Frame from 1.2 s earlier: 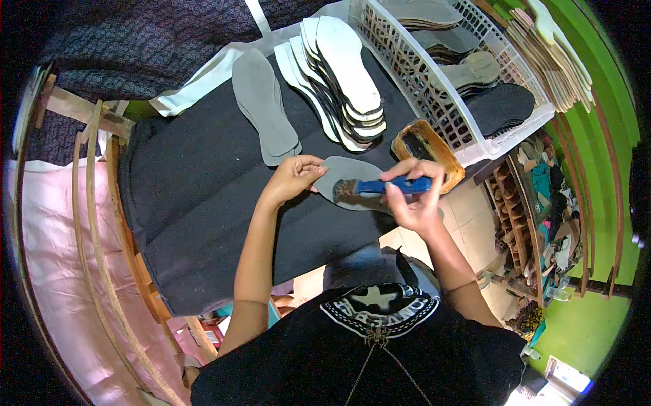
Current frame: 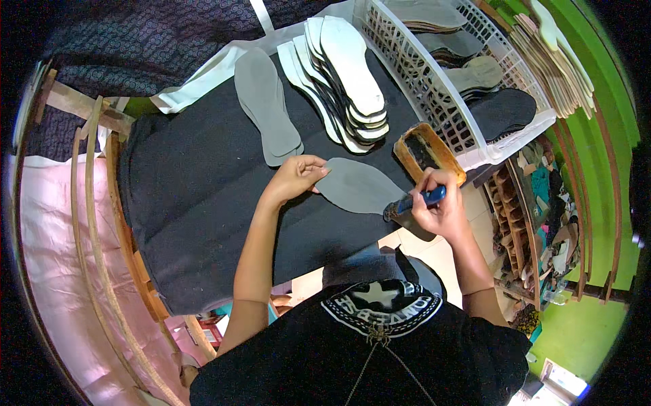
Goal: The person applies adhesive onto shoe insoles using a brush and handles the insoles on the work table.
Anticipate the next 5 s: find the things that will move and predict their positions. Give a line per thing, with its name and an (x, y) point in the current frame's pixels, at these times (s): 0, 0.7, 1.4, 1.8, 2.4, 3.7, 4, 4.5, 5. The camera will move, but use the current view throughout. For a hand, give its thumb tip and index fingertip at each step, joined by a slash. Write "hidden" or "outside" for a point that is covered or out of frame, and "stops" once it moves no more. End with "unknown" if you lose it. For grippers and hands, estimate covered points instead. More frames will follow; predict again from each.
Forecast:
blue-handled glue brush: (412, 202) (414, 194) (419, 195) (413, 193) (414, 189) (397, 220) (369, 206) (393, 207) (405, 213)
grey shoe insole: (374, 196) (376, 196) (376, 197) (375, 196) (378, 196) (341, 180) stops
left hand: (329, 170)/(330, 170) (330, 171)/(331, 171) (330, 170)/(331, 169) (330, 171)/(330, 170) (331, 169)/(331, 168) (290, 144)/(288, 142) stops
right hand: (412, 196)/(430, 183) (413, 186)/(432, 174) (423, 184)/(441, 177) (414, 189)/(435, 183) (414, 183)/(435, 177) (396, 214)/(415, 211) (374, 208)/(392, 201) (394, 202)/(414, 197) (402, 203)/(420, 199)

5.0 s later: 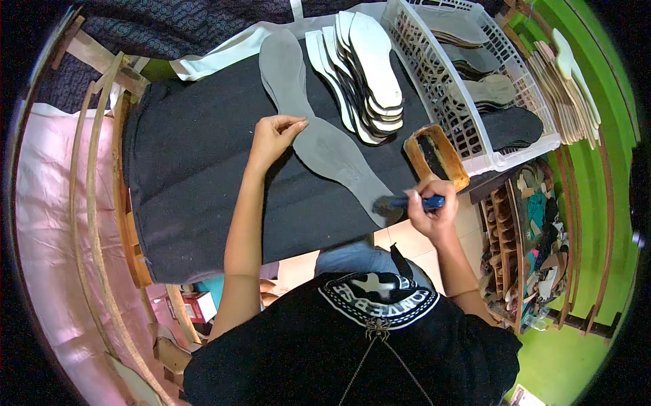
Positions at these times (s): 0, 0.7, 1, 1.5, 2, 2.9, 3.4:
blue-handled glue brush: (408, 203) (391, 192) (417, 216) (423, 230) (426, 216) (450, 224) (414, 225)
right hand: (406, 194)/(424, 191) (394, 189)/(414, 183) (421, 204)/(438, 204) (429, 223)/(453, 223) (428, 209)/(449, 209) (465, 215)/(480, 216) (421, 216)/(437, 215)

